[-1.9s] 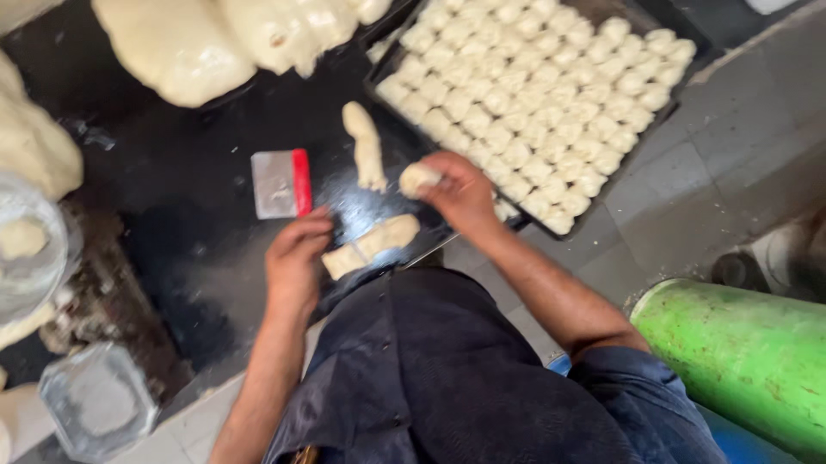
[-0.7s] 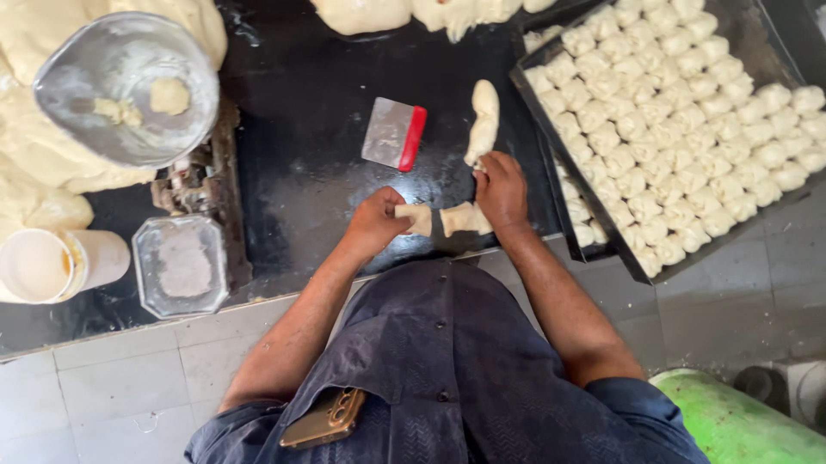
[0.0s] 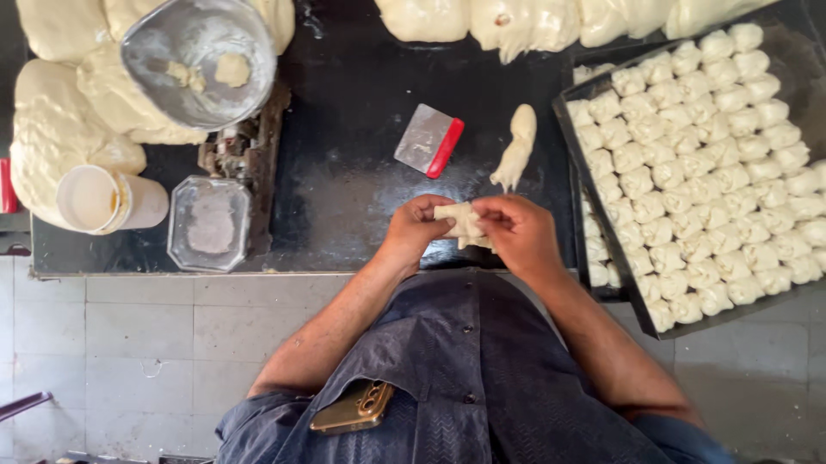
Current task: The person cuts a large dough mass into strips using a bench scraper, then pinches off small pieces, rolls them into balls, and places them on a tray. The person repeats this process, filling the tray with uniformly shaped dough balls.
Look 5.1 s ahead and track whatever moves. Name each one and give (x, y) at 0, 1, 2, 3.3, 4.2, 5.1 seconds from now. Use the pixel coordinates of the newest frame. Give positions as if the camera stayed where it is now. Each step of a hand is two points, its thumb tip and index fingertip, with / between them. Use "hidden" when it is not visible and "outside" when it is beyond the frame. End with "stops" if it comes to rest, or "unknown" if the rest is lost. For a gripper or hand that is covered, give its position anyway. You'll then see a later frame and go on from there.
small dough piece: (458, 220) (486, 223) (504, 220) hidden hidden hidden
small dough piece: (501, 231) (501, 231) (501, 231) (501, 231) (506, 225) (524, 225)
left hand: (453, 220)/(454, 202) (482, 234)/(485, 197) (490, 219)/(503, 207) (476, 199)/(478, 192) (501, 229)/(510, 211) (516, 221)/(519, 209)
right hand: (485, 216)/(484, 202) (489, 221)/(495, 214) (502, 242)/(507, 221) (568, 211)/(569, 205) (512, 240)/(526, 221) (530, 241)/(540, 238)

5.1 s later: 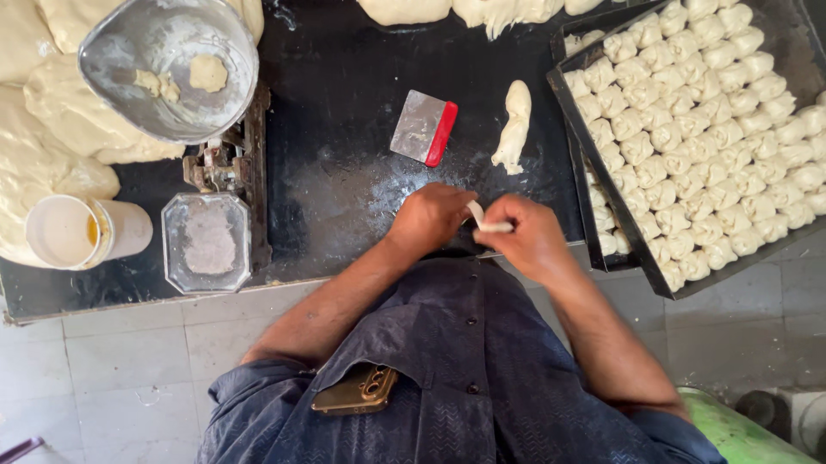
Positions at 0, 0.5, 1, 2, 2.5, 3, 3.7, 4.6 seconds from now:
small dough piece: (476, 214) (461, 207) (468, 202) outside hidden hidden hidden hidden
small dough piece: (495, 222) (495, 222) (495, 222) (495, 222) (507, 224) (475, 225) (472, 198) (470, 202)
tiny dough scrap: hidden (482, 226) (513, 194) stops
left hand: (470, 211)/(472, 199) (458, 227)/(460, 182) (461, 201)/(469, 188) (443, 197)/(448, 190) (475, 213)/(475, 202) (478, 221)/(477, 207) (480, 202)/(484, 189) (465, 224)/(468, 172)
right hand: (483, 230)/(492, 226) (477, 197)/(476, 198) (476, 220)/(477, 206) outside (505, 227)/(513, 223) (490, 221)/(492, 204) (486, 196)/(482, 177) (489, 192)/(489, 191)

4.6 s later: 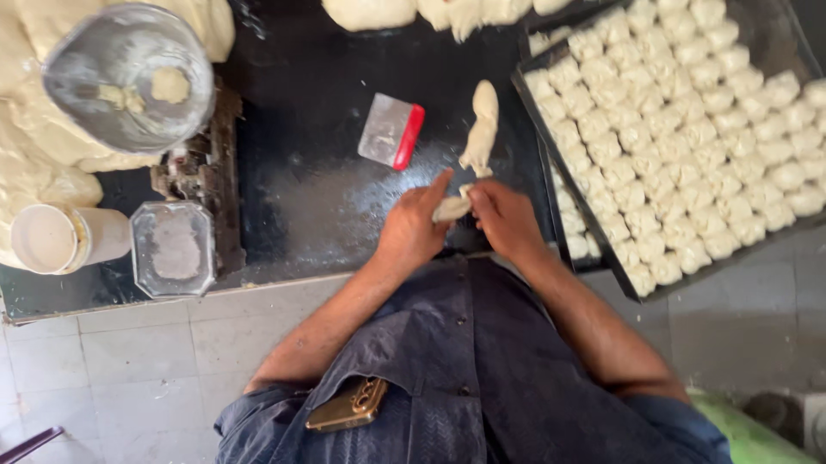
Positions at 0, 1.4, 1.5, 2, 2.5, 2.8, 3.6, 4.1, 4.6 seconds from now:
metal bench scraper with red handle: (390, 131) (390, 131) (390, 131) (390, 131) (390, 131) (390, 131) (390, 131) (465, 119) (428, 119)
small dough piece: (452, 208) outside hidden hidden hidden hidden hidden hidden hidden
long dough strip: (481, 128) (481, 128) (481, 128) (504, 135) (476, 204) (437, 246) (454, 254) (449, 221) (449, 221)
left hand: (449, 230)/(447, 177) (436, 205)/(439, 198) (434, 206)/(437, 198) (444, 194)/(445, 188) (463, 236)/(451, 193) (421, 261)/(417, 247) (404, 260)/(400, 244) (394, 252)/(384, 239) (401, 252)/(394, 240)
right hand: (471, 196)/(471, 195) outside outside (501, 112)/(498, 88) (498, 201)/(503, 186) (485, 254)/(480, 229) (443, 274)/(428, 259) (452, 114)/(505, 88) (408, 135)/(461, 96)

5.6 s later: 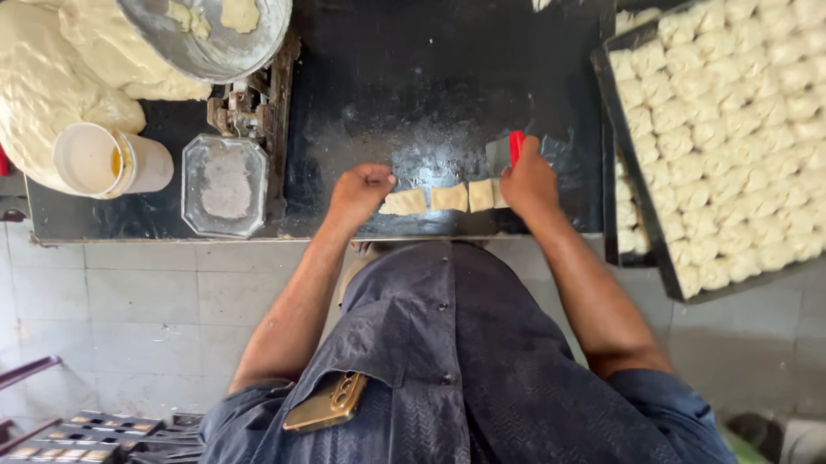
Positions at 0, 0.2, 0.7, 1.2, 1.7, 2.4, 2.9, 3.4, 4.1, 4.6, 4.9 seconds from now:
metal bench scraper with red handle: (507, 155) (502, 117) (499, 75) stops
small dough piece: (404, 202) (404, 202) (404, 202) (413, 183) (421, 164) (481, 149) (457, 166) (478, 161) (498, 98) (499, 102) (490, 117)
tiny dough scrap: (536, 160) (536, 160) (536, 160) (536, 160) (506, 156) hidden hidden hidden hidden hidden hidden
tiny dough scrap: hidden hidden hidden hidden hidden hidden hidden hidden hidden (483, 188) (528, 130)
left hand: (394, 179)/(390, 172) (384, 117)/(377, 114) (383, 77)/(379, 72) (455, 156)/(455, 152) (409, 190)/(398, 185) (458, 178)/(466, 159) (448, 186)/(447, 156) (457, 189)/(466, 170) (491, 155)/(490, 136) (469, 159)/(477, 149) (473, 170)/(480, 135)
right hand: (514, 169)/(533, 146) (500, 108)/(532, 75) (335, 286)/(288, 293) (436, 189)/(426, 145) (520, 157)/(512, 149) (481, 181)/(492, 158) (516, 173)/(511, 162) (472, 179)/(473, 158) (499, 150)/(493, 132) (484, 186)/(488, 180) (537, 128)/(542, 114)

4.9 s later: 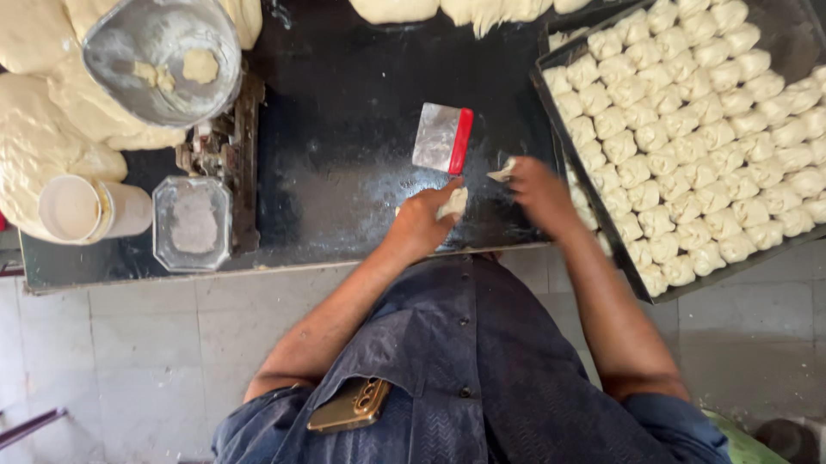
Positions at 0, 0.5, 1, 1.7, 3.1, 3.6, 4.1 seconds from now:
small dough piece: (453, 204) (475, 198) (523, 198) outside hidden hidden hidden
small dough piece: (431, 223) (431, 223) (431, 223) (431, 223) (406, 236) (392, 217) (431, 201)
tiny dough scrap: (502, 171) (527, 171) (527, 171) (527, 171) hidden hidden hidden
left hand: (452, 219)/(455, 185) (477, 202)/(481, 188) (481, 207)/(491, 200) (408, 220)/(409, 216) (399, 234)/(397, 224) (387, 217)/(379, 201) (418, 207)/(421, 187)
right hand: (508, 178)/(512, 162) (480, 220)/(484, 202) (524, 208)/(533, 184) outside (482, 46)/(482, 32) (491, 102)/(486, 101) (423, 187)/(428, 174)

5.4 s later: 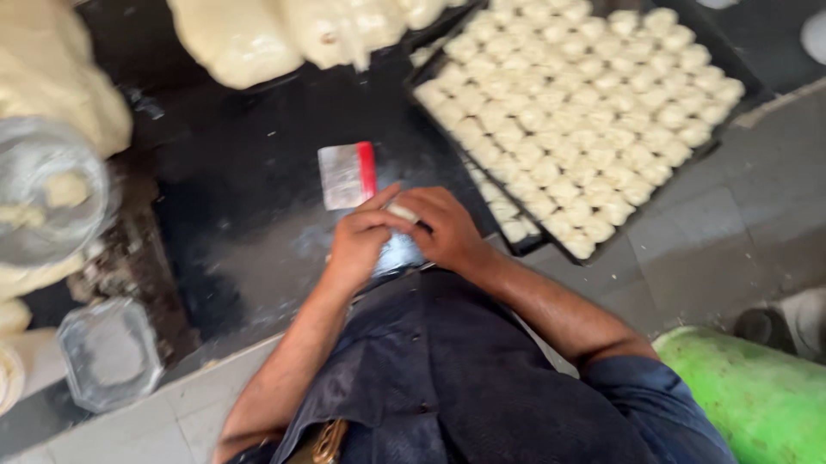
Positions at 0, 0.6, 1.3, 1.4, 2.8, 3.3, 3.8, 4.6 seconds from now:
small dough piece: (401, 211) outside hidden hidden hidden hidden hidden hidden
left hand: (392, 230)/(407, 211) (350, 245)/(352, 237) (353, 250)/(341, 240) (338, 249)/(325, 237) (337, 262)/(331, 247) (335, 262)/(332, 240) (342, 262)/(322, 235) (342, 269)/(327, 239)
right hand: (406, 229)/(404, 197) outside (396, 154)/(387, 140) (390, 126)/(381, 112) (334, 251)/(336, 241) (337, 282)/(334, 259) (351, 250)/(344, 237) (346, 251)/(350, 244)

